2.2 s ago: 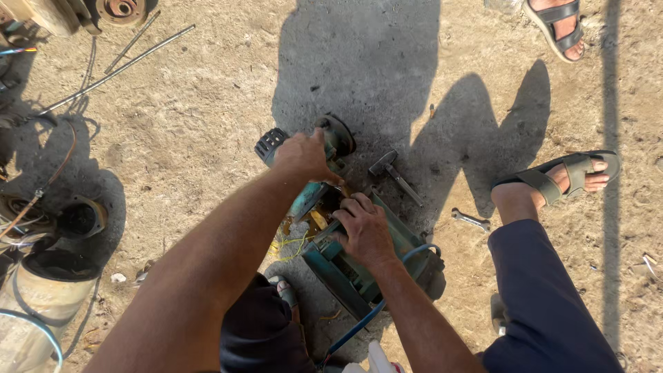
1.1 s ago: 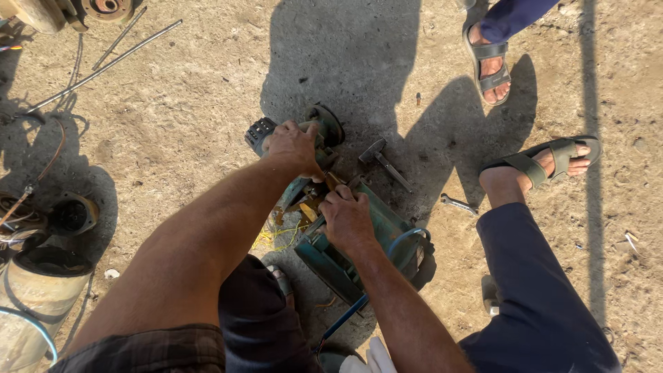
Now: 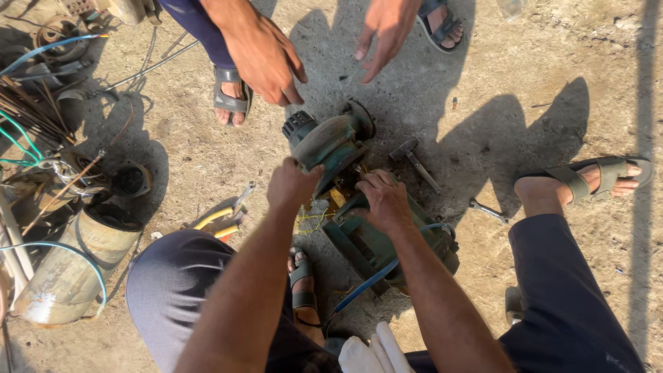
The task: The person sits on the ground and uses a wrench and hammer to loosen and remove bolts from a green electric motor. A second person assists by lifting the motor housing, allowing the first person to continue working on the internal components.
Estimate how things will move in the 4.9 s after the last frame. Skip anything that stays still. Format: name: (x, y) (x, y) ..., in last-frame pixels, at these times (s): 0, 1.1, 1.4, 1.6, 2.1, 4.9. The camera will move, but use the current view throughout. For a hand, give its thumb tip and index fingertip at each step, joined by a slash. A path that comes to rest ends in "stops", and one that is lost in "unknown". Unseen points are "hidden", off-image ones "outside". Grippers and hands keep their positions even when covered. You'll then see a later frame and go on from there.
green motor housing: (383, 236) (380, 234) (372, 234) (370, 231) (371, 225) (388, 210)
left hand: (321, 168)/(294, 166) (343, 208)/(336, 212) (334, 203)/(328, 210) stops
right hand: (349, 215)/(357, 184) (359, 203)/(362, 181) (353, 203)/(362, 180) (352, 202)/(361, 178) (360, 196)/(370, 168) (503, 334)/(533, 340)

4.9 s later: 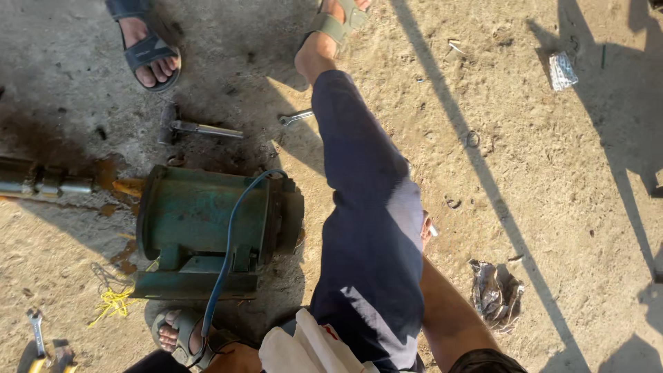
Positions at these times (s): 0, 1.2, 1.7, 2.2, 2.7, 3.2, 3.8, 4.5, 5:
blue-headed sledgehammer: hidden (548, 125) (332, 177) (339, 152) (351, 143) (307, 136) (481, 122) hidden hidden
short steel chisel: hidden (277, 180) (275, 186) (277, 188) (281, 182) (277, 176) (247, 147) (343, 239) (363, 244)
right hand: (389, 194)/(409, 179) (499, 211)/(505, 211) (328, 210)/(340, 182) (303, 205)/(312, 199) (315, 188)/(325, 176) (308, 174)/(316, 159) (466, 187)/(491, 178) (472, 215)/(474, 216) (434, 166)/(438, 161)

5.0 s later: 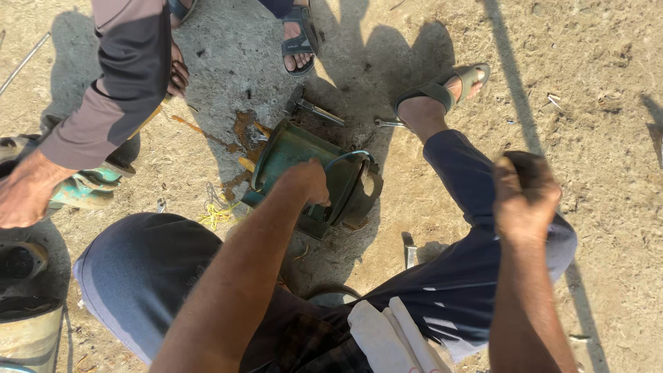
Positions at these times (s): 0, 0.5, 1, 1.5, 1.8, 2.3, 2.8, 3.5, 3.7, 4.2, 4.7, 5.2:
green motor housing: (300, 174) (320, 181) (314, 180) (302, 165) (292, 149) (268, 151) (235, 168) (234, 197) (232, 193) (211, 187) (219, 188) (219, 178)
dark motor end cover: (359, 197) (365, 191) (362, 187) (360, 170) (351, 161) (339, 160) (309, 189) (303, 215) (298, 216) (293, 214) (301, 214) (306, 180)
left hand: (330, 195)/(320, 176) (324, 105)/(311, 108) (286, 112)/(263, 125) (262, 99)/(242, 109) (268, 81)/(237, 89) (227, 134)/(206, 113) (157, 134)/(168, 143) (156, 183)/(150, 188) (157, 149)/(137, 147) (271, 190)/(257, 173) (273, 211)/(266, 176) (276, 182)/(263, 163)
right hand: (505, 170)/(509, 168) (389, 172)/(376, 188) (376, 166)/(358, 163) (390, 143)/(370, 144) (374, 136)/(368, 140) (367, 130)/(339, 129) (331, 159)/(317, 162) (319, 174)/(325, 178) (324, 181)/(319, 193) (315, 184)/(297, 198) (320, 185)/(299, 193) (314, 152)/(323, 157)

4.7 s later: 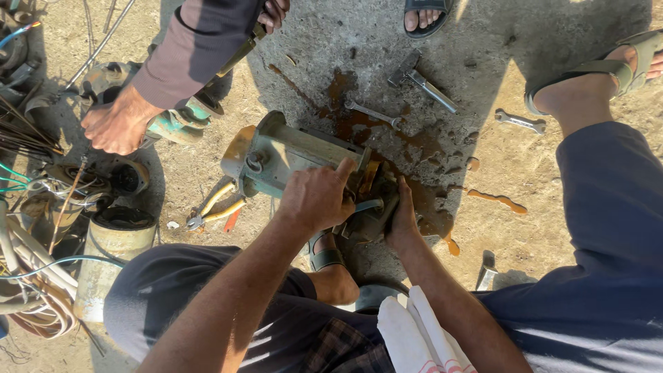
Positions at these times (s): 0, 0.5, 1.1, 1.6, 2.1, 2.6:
dark motor end cover: (375, 205) (390, 172) (391, 177) (385, 175) (380, 177) (382, 191)
blue power cable: (368, 205) (368, 205) (368, 205) (383, 222) (383, 248) (475, 320)
left hand: (347, 207)/(347, 164) (357, 174)/(346, 149) (363, 199)/(335, 157) (390, 211)/(354, 179) (401, 261)/(365, 212) (352, 314)/(354, 279)
right hand: (403, 178)/(376, 177) (408, 143)/(415, 142) (414, 154)/(420, 149) (414, 163)/(414, 158) (379, 230)/(374, 195) (430, 187)/(422, 186)

